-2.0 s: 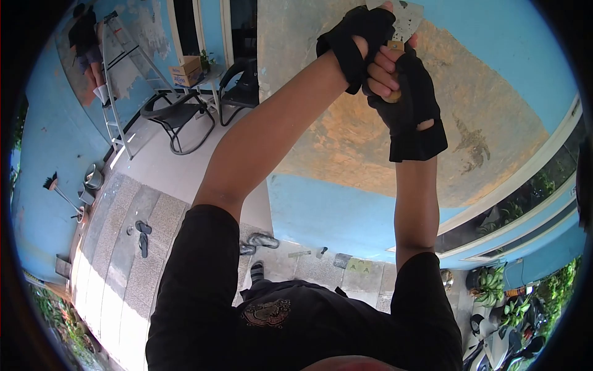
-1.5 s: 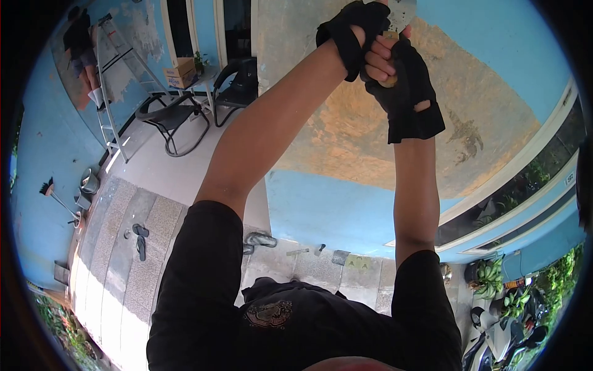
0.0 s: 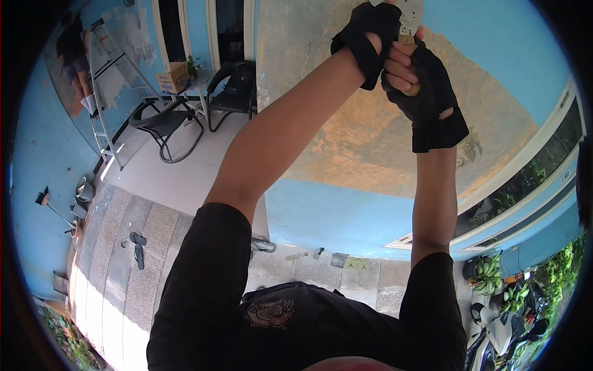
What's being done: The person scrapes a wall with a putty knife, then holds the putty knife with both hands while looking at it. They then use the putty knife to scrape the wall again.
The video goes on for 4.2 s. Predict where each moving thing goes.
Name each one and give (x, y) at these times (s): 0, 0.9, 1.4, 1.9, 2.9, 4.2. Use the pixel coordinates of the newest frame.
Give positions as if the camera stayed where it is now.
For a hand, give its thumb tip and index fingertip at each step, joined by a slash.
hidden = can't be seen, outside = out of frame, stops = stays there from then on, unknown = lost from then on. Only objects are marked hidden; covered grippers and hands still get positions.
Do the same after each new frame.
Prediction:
putty knife with wooden handle: (407, 30) (396, 32) (398, 31) (398, 39) (398, 26) (384, 24)
left hand: (393, 1)/(411, 21) outside/(404, 27) (388, 2)/(403, 26) (389, 3)/(401, 25) outside/(398, 19) outside/(389, 8)
right hand: (400, 36)/(411, 52) (388, 44)/(397, 55) (388, 45)/(398, 57) (391, 47)/(398, 60) (387, 38)/(398, 50) (375, 29)/(383, 43)

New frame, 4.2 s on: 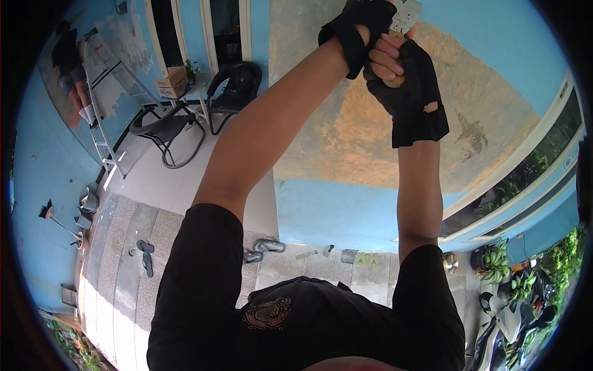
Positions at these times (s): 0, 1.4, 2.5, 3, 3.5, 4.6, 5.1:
putty knife with wooden handle: (399, 26) (398, 27) (402, 25) (404, 26) (405, 36) (416, 30) (418, 33)
left hand: outside/(401, 9) (389, 1)/(391, 13) outside/(400, 17) (396, 1)/(395, 15) (399, 6)/(400, 21) (404, 2)/(414, 21) (412, 2)/(424, 27)
right hand: (393, 31)/(401, 45) (389, 31)/(397, 44) (394, 34)/(403, 45) (397, 33)/(405, 46) (398, 43)/(405, 55) (412, 41)/(420, 57) (412, 38)/(421, 55)

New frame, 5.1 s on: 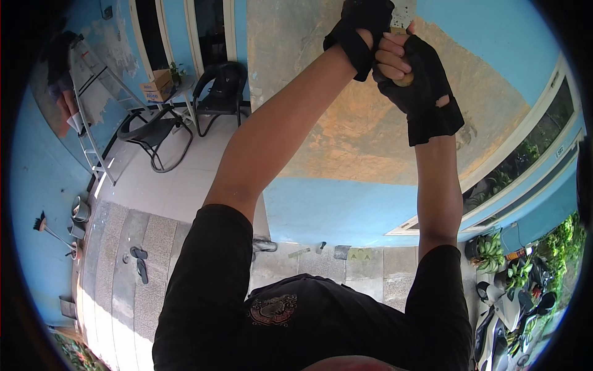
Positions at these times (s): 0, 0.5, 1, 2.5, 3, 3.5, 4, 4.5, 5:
putty knife with wooden handle: (399, 22) (397, 9) (393, 39) (360, 44) (307, 258) (328, 260) (369, 303) (378, 291) (373, 244)
left hand: outside/(405, 15) outside/(406, 13) (382, 4)/(399, 21) (355, 21)/(369, 49) (309, 249)/(312, 247) (326, 260)/(328, 260) (368, 304)/(370, 309) (379, 295)/(379, 301) (371, 248)/(371, 256)
right hand: (393, 27)/(403, 44) (395, 14)/(405, 33) (386, 46)/(396, 59) (349, 56)/(356, 71) (305, 260)/(302, 264) (324, 269)/(323, 273) (367, 314)/(363, 313) (374, 302)/(373, 303) (368, 256)/(369, 261)

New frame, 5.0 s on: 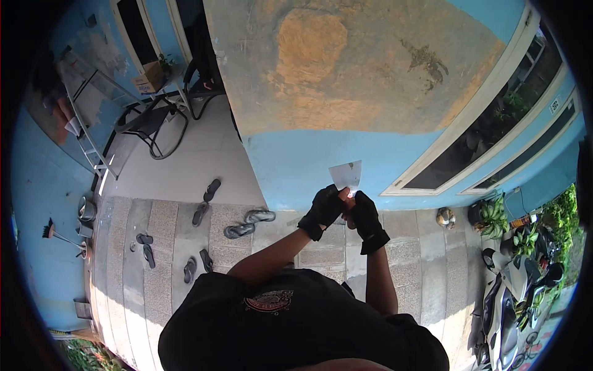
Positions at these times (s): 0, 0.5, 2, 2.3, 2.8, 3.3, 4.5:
putty knife with wooden handle: (348, 185) (353, 174) (400, 162) (391, 155) (438, 138) (501, 110) (514, 70)
left hand: (346, 188)/(347, 197) (352, 176)/(353, 185) (403, 163)/(402, 167) (390, 157)/(392, 159) (437, 139)/(437, 136) (490, 111)/(497, 102) (530, 63)/(530, 57)
right hand: (345, 198)/(347, 204) (349, 186)/(353, 193) (409, 173)/(396, 171) (415, 168)/(395, 162) (439, 151)/(431, 148) (500, 118)/(494, 113) (511, 75)/(511, 73)

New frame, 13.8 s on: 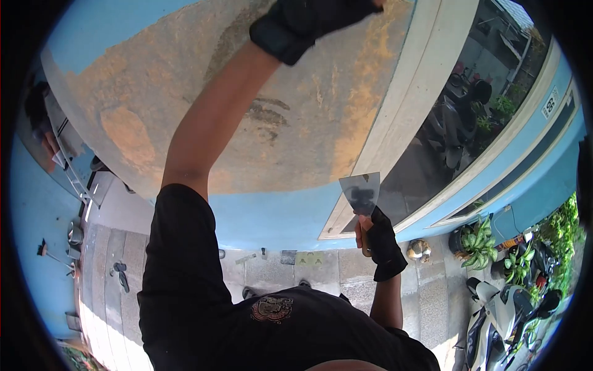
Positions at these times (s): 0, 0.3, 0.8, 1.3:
putty knife with wooden handle: hidden (327, 218) (247, 253) (204, 284)

